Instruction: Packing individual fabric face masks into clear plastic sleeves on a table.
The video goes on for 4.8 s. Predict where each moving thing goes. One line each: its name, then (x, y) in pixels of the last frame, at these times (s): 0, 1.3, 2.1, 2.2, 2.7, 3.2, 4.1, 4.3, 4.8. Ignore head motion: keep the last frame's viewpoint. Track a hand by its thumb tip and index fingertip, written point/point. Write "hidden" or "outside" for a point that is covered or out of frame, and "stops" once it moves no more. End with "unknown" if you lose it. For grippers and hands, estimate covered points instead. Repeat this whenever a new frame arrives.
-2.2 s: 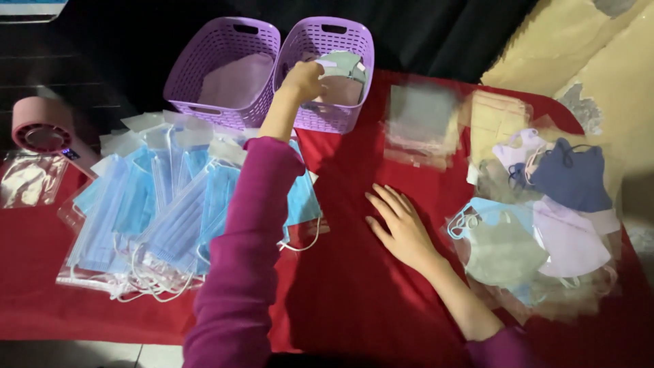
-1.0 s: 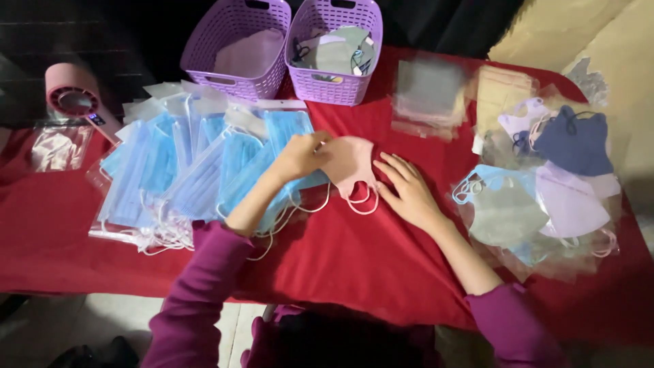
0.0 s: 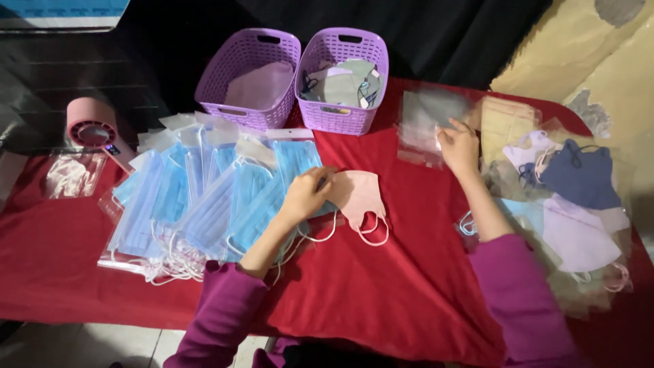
pink fabric face mask: (357, 195) (369, 215) (376, 248) (387, 231) (405, 198) (420, 192) (413, 194) (412, 195) (406, 201)
clear plastic sleeve: (433, 124) (339, 161) (340, 159) (339, 159) (350, 164) (353, 168) (354, 171) (354, 169) (360, 167)
left hand: (333, 184)/(334, 173) (333, 156)/(333, 142) (337, 156)/(332, 142) (336, 156)/(334, 143) (349, 163)/(347, 147) (348, 165)/(347, 148) (356, 170)/(360, 152) (353, 167)/(359, 152) (358, 170)/(366, 155)
right hand: (438, 129)/(439, 127) (373, 229)/(374, 225) (374, 254)/(371, 229) (381, 237)/(385, 225) (408, 195)/(409, 189) (439, 177)/(418, 172) (415, 193)/(406, 184) (411, 195)/(404, 187) (401, 201)/(400, 193)

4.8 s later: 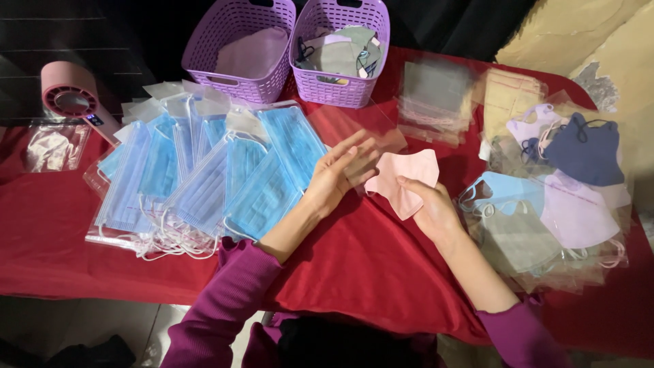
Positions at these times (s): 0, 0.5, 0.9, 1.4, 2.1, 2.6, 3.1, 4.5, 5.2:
pink fabric face mask: (405, 180) (409, 177) (425, 166) (415, 172) (407, 176) (404, 174) (394, 166) stops
clear plastic sleeve: (358, 143) (365, 154) (373, 165) (385, 157) (382, 159) (385, 167) (381, 163) stops
left hand: (356, 147)/(364, 131) (378, 168)/(375, 144) (380, 174)/(377, 138) (390, 178)/(377, 130) (377, 173)/(366, 129) (388, 182)/(383, 141) (389, 182)/(380, 133) (376, 168)/(371, 132) (376, 166)/(371, 130)
right hand: (399, 180)/(398, 171) (412, 171)/(400, 163) (431, 154)/(415, 147) (398, 178)/(406, 162) (415, 165)/(413, 159) (414, 166)/(413, 159) (409, 170)/(411, 161) (394, 182)/(393, 182) (402, 173)/(398, 175)

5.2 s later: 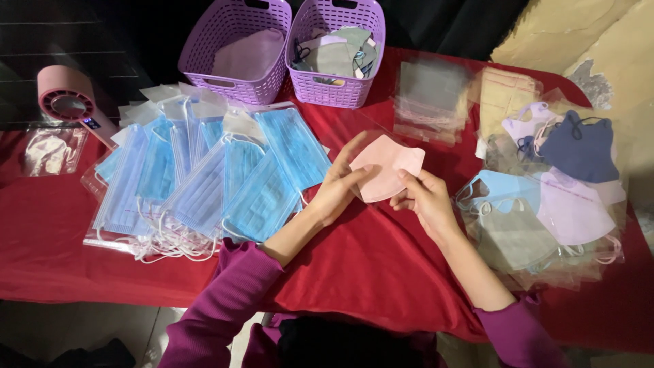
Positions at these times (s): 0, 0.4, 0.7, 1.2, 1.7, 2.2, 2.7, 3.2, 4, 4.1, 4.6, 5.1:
pink fabric face mask: (386, 168) (383, 169) (380, 168) (380, 167) (378, 159) (378, 160) (379, 158) (375, 150) (564, 132) (580, 145) stops
clear plastic sleeve: (377, 159) (376, 160) (373, 160) (375, 159) (375, 156) (382, 161) (383, 162) (383, 155) (579, 133) (588, 147) stops
left hand: (372, 167)/(367, 131) (372, 168)/(365, 131) (365, 165)/(355, 127) (372, 172)/(366, 134) (377, 175)/(372, 148) (374, 168)/(373, 147) (373, 162)/(368, 144) (365, 158)/(362, 146) (355, 158)/(355, 146) (355, 158)/(355, 146) (322, 111)/(338, 98) (322, 62)/(322, 55)
right hand: (399, 173)/(395, 176) (395, 177)/(392, 182) (398, 173)/(393, 185) (397, 175)/(392, 180) (394, 179)/(390, 176) (394, 181)/(391, 177) (398, 178)/(393, 176) (418, 166)/(410, 158) (608, 160)/outside (616, 174)/outside (522, 145)/(547, 120) (409, 172)/(412, 150)

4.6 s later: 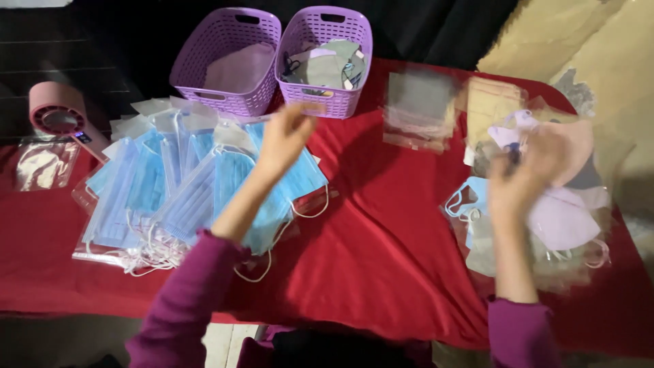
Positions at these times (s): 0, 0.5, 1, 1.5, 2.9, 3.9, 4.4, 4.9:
gray fabric face mask: (324, 70) (324, 70) (334, 66) (372, 110) (361, 198) (352, 196) stops
clear plastic sleeve: (420, 106) (420, 106) (420, 106) (420, 106) (456, 77) (355, 148) (353, 142) (366, 155)
left hand: (309, 122)/(325, 109) (312, 74)/(312, 67) (316, 63)/(311, 59) (350, 119)/(347, 102) (373, 177)/(371, 168) (336, 153)/(354, 143) (341, 150)/(350, 141) (355, 163)/(355, 161)
right hand: (506, 152)/(527, 127) (397, 180)/(400, 159) (398, 178)/(402, 157) (394, 180)/(401, 159) (481, 112)/(483, 105) (392, 172)/(380, 169) (394, 166)/(396, 143) (397, 165)/(390, 161)

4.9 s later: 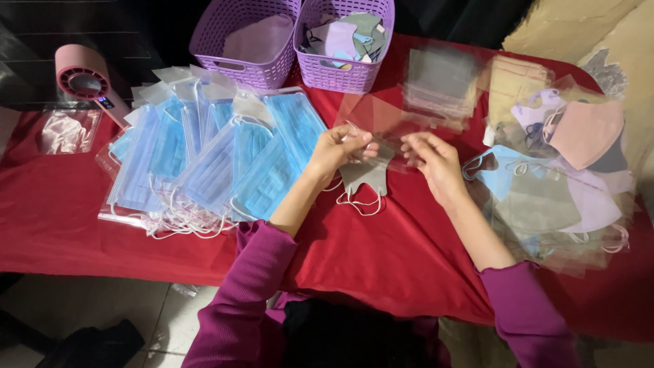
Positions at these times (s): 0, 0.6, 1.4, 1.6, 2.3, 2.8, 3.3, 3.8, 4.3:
gray fabric face mask: (365, 171) (360, 174) (454, 125) (486, 101) (435, 134) (438, 137) (435, 140) (428, 127) (418, 149)
clear plastic sleeve: (381, 130) (365, 119) (363, 120) (368, 123) (364, 117) (375, 134) (375, 138) (339, 115) (342, 116)
left hand: (371, 136)/(370, 135) (358, 122)/(358, 124) (356, 120)/(354, 125) (361, 125)/(361, 126) (359, 121)/(362, 120) (349, 123)/(376, 115) (398, 173)/(396, 125) (355, 124)/(359, 111) (352, 122)/(355, 111)
right hand: (413, 141)/(406, 137) (377, 178)/(384, 151) (471, 134)/(473, 138) (494, 130)/(491, 133) (431, 153)/(431, 155) (426, 155)/(428, 159) (418, 158)/(418, 154) (426, 157)/(424, 153) (431, 170)/(426, 155)

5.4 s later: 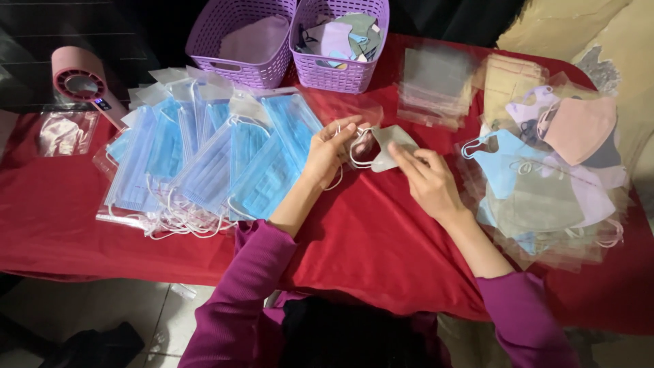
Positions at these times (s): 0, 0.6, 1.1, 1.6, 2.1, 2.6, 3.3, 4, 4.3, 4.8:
gray fabric face mask: (393, 147) (406, 145) (396, 158) (386, 162) (389, 163) (394, 156) (404, 161) (398, 159) (394, 159) (395, 154)
clear plastic sleeve: (342, 118) (352, 121) (358, 120) (355, 116) (358, 121) (360, 123) (365, 129) (360, 128) (362, 128) (364, 120)
left hand: (354, 124)/(359, 116) (357, 127)/(363, 112) (363, 133)/(373, 121) (366, 132)/(376, 125) (372, 147)/(378, 124) (381, 153)/(382, 123) (394, 158)/(395, 131) (378, 147)/(378, 124) (376, 141)/(381, 124) (378, 155)/(378, 117)
right hand: (409, 163)/(392, 149) (431, 155)/(417, 143) (421, 161)/(402, 155) (394, 178)/(377, 159) (390, 179)/(377, 158) (393, 178)/(381, 157) (407, 165)/(408, 137) (418, 170)/(392, 154) (394, 174)/(380, 159) (391, 177)/(378, 159)

